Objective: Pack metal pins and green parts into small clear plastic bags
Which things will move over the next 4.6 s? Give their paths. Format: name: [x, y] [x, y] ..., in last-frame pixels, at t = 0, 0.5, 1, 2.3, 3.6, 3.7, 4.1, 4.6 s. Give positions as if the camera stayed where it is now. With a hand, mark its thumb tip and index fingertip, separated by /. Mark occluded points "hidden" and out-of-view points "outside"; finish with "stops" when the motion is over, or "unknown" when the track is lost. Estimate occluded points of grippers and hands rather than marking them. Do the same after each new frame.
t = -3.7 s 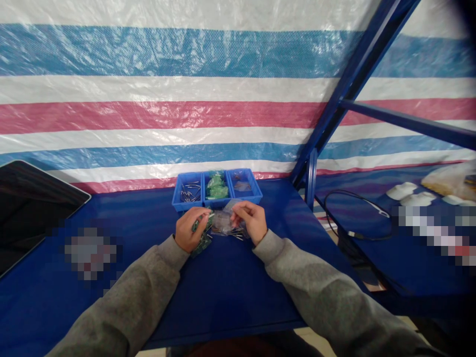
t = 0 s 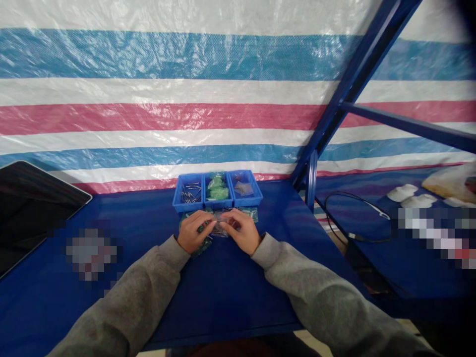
right hand: [222, 224]/[220, 220] [226, 220]/[224, 222] [226, 219]/[224, 222] [224, 223]/[221, 221] [232, 218]/[224, 214] [232, 219]/[223, 215] [227, 220]/[224, 221] [228, 219]/[226, 213]

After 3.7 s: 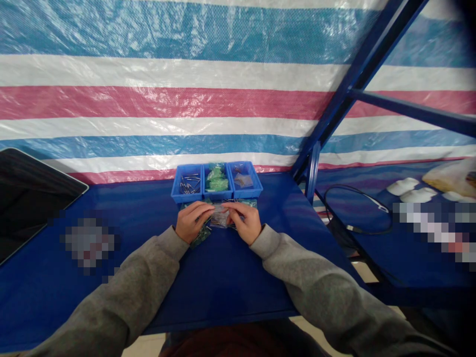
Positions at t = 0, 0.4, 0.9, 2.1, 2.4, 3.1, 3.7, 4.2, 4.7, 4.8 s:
small clear plastic bag: [219, 214] [218, 216] [219, 215] [240, 186] [242, 178] stops
right hand: [231, 211]/[222, 207] [226, 212]/[223, 212] [226, 210]/[225, 205] [243, 193]/[238, 191] [229, 205]/[228, 203] [222, 212]/[224, 213] [223, 214]/[218, 214] [221, 216]/[219, 218] [224, 214]/[221, 215] [224, 214]/[220, 215]

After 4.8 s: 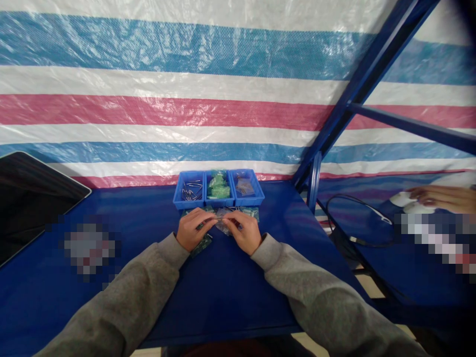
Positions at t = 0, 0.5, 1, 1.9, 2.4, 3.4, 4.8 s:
left hand: [216, 224]/[217, 219] [216, 224]/[217, 220] [215, 225]/[217, 221] [215, 222]/[216, 213] [215, 223]/[216, 220] [212, 222]/[218, 212] [213, 222]/[214, 207]

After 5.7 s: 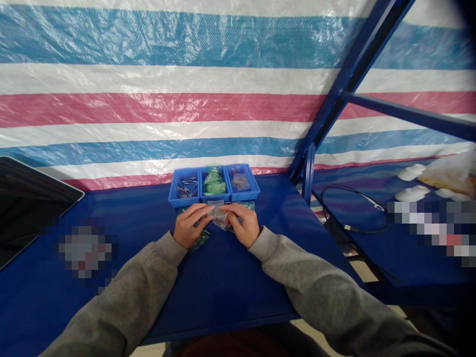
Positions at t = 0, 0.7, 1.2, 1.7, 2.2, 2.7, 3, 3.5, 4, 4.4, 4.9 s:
small clear plastic bag: [218, 215] [218, 217] [216, 218] [217, 217] [218, 215] [238, 188] [239, 182] stops
left hand: [211, 219]/[214, 209] [209, 218]/[211, 209] [210, 220]/[215, 213] [208, 219]/[211, 218] [212, 223]/[213, 217] [205, 215]/[207, 213] [203, 213]/[206, 211] [204, 214]/[207, 211] [205, 215]/[209, 212] [209, 215]/[212, 212] [209, 216]/[212, 213]
right hand: [230, 213]/[220, 210] [224, 214]/[222, 217] [221, 217]/[221, 221] [223, 218]/[219, 209] [221, 219]/[219, 219] [241, 195]/[240, 190] [232, 205]/[229, 202] [237, 235]/[237, 232] [228, 229]/[228, 227] [223, 220]/[222, 219] [222, 216]/[219, 214]

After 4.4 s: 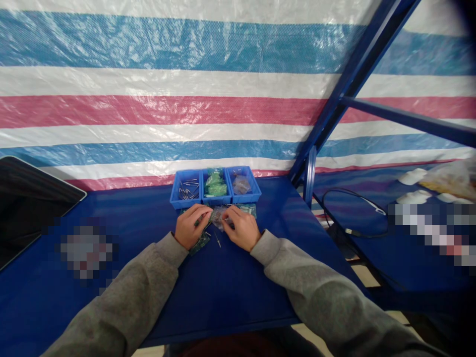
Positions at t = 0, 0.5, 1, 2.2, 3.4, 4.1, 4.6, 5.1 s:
right hand: [224, 222]/[223, 221] [224, 217]/[221, 216] [220, 214]/[217, 213] [221, 216]/[219, 219] [227, 212]/[221, 213] [217, 221]/[215, 221] [223, 215]/[220, 217] [222, 216]/[219, 218]

